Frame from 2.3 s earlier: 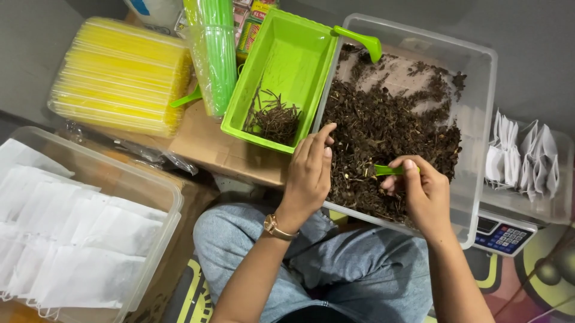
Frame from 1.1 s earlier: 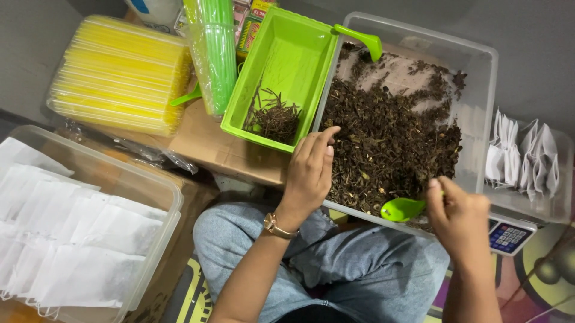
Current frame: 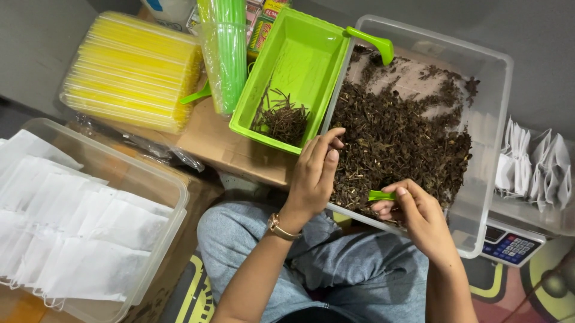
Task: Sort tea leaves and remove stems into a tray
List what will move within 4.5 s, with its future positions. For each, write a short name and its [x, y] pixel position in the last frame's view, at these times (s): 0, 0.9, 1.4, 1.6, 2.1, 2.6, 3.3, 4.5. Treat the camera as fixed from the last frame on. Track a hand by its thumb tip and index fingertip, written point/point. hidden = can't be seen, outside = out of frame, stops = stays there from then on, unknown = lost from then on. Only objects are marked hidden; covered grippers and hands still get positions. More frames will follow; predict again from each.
green plastic spoon: [385, 196] [400, 196] [402, 196] [402, 196] [405, 195] [406, 194] [405, 193] [402, 166]
left hand: [336, 153]/[346, 133] [359, 191]/[362, 182] [358, 191]/[359, 187] [358, 187]/[358, 184] [357, 178]/[353, 173] [316, 138]/[313, 142] [289, 126]/[287, 114] [341, 165]/[350, 149]
right hand: [402, 188]/[380, 190] [423, 188]/[403, 191] [422, 188]/[402, 191] [424, 187]/[405, 189] [427, 187]/[410, 189] [428, 186]/[411, 186] [425, 185]/[408, 190] [426, 190]/[413, 187]

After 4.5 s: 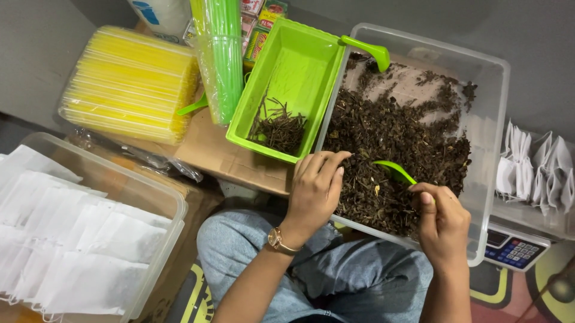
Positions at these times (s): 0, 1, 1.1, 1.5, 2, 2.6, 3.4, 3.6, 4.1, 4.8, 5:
green plastic spoon: [401, 170] [400, 181] [400, 181] [399, 180] [403, 169] [418, 163] [420, 166] [418, 168] [417, 170] [427, 174] [421, 183]
left hand: [339, 171]/[348, 154] [350, 194]/[345, 179] [351, 193]/[346, 179] [347, 186]/[345, 183] [348, 184]/[342, 184] [313, 148]/[306, 146] [355, 200]/[353, 185] [355, 198]/[349, 187] [353, 193]/[349, 191] [352, 191]/[350, 184] [367, 199]/[366, 185]
right hand: [425, 194]/[413, 191] [428, 183]/[406, 184] [428, 183]/[406, 184] [428, 183]/[406, 185] [434, 184]/[415, 183] [455, 192]/[438, 186] [455, 195]/[438, 188] [453, 198]/[436, 189] [452, 198]/[435, 189] [476, 201]/[454, 193] [471, 199]/[445, 195]

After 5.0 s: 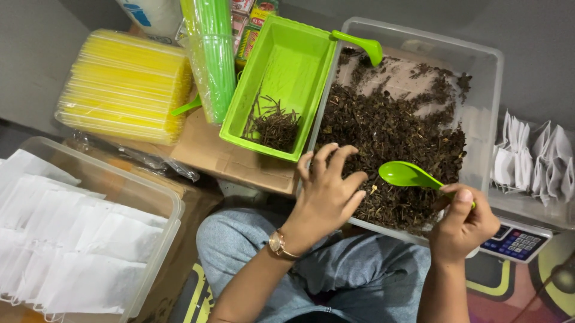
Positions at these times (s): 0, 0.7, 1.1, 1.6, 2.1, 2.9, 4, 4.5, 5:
green plastic spoon: [418, 178] [407, 193] [408, 181] [423, 174] [446, 220] [433, 210] [397, 191] [398, 188] [408, 174]
left hand: [363, 195]/[362, 181] [350, 181]/[358, 170] [336, 168]/[349, 146] [327, 160]/[338, 155] [336, 160]/[340, 154] [338, 160]/[341, 154] [360, 183]/[350, 182] [359, 184]/[349, 184] [355, 182]/[350, 184]
right hand: [468, 192]/[442, 189] [455, 192]/[430, 200] [450, 195]/[428, 196] [484, 197]/[458, 194] [498, 201]/[474, 215] [484, 193]/[460, 203] [464, 191]/[435, 198] [461, 191]/[433, 196] [461, 196]/[437, 194]

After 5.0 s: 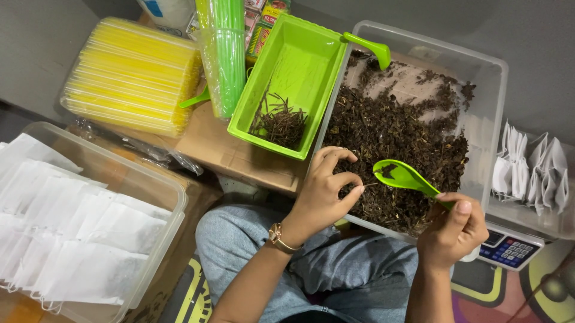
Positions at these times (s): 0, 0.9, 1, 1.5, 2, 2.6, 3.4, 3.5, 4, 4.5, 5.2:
green plastic spoon: [413, 180] [409, 186] [409, 185] [413, 181] [415, 173] [371, 168] [374, 167] [368, 169] [364, 176] [372, 172] [375, 171]
left hand: [362, 186]/[357, 187] [300, 142]/[293, 140] [287, 138]/[286, 134] [328, 165]/[338, 137] [309, 164]/[311, 133] [314, 159]/[314, 139] [326, 182]/[324, 171] [325, 183]/[322, 173] [319, 179]/[321, 180] [323, 171]/[325, 162] [330, 169]/[332, 167]
right hand: [466, 204]/[442, 201] [471, 197]/[448, 199] [469, 196]/[445, 199] [473, 203]/[448, 202] [461, 208]/[440, 200] [408, 181]/[389, 183] [408, 188]/[389, 186] [404, 190]/[388, 189] [395, 186]/[380, 186] [407, 184]/[389, 185] [409, 181]/[390, 183]

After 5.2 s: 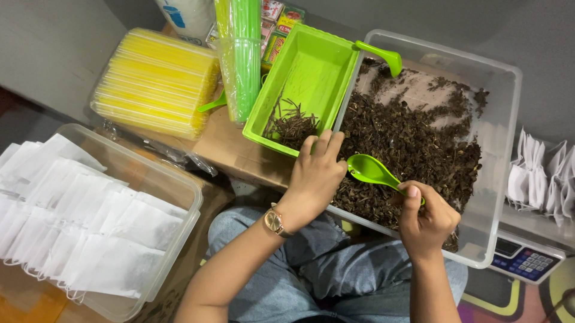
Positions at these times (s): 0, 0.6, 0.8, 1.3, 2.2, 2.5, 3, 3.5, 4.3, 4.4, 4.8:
green plastic spoon: [382, 175] [387, 172] [388, 173] [392, 169] [378, 103] [376, 112] [374, 153] [384, 181] [390, 171] [398, 170] [409, 191]
left hand: [337, 173]/[338, 171] [347, 172]/[344, 170] [333, 150]/[327, 148] [327, 136]/[327, 113] [334, 153]/[335, 133] [331, 153]/[334, 134] [323, 154]/[332, 138] [325, 156]/[336, 143] [348, 178]/[348, 170] [354, 179]/[353, 169] [349, 179]/[370, 169]
right hand: [416, 186]/[397, 188] [424, 186]/[403, 187] [426, 182]/[406, 184] [431, 185]/[411, 183] [405, 110]/[391, 105] [406, 126]/[389, 119] [409, 187]/[393, 175] [419, 217]/[406, 205] [427, 199]/[414, 187] [439, 199]/[424, 187] [457, 215]/[436, 210]

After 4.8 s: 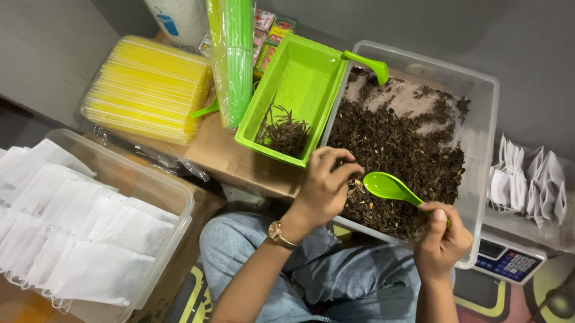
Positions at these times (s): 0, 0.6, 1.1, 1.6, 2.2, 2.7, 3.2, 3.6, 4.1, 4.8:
green plastic spoon: [398, 190] [396, 192] [396, 191] [396, 191] [399, 186] [362, 164] [367, 175] [372, 178] [383, 190] [383, 192]
thin brown tea stem: hidden hidden hidden hidden hidden hidden hidden [344, 174] [353, 185] [354, 188]
left hand: [340, 179]/[361, 169] [350, 207]/[340, 204] [349, 204]/[340, 201] [304, 159]/[298, 160] [321, 156]/[317, 133] [318, 171]/[319, 150] [319, 167]/[327, 152] [322, 166]/[333, 159] [341, 174]/[338, 167] [349, 185]/[343, 184]
right hand: [443, 211]/[423, 208] [440, 213]/[421, 208] [439, 212]/[420, 207] [441, 212]/[422, 207] [444, 213]/[426, 209] [387, 192]/[378, 185] [404, 188]/[389, 185] [419, 181]/[399, 185] [433, 203]/[414, 202] [434, 204]/[415, 203]

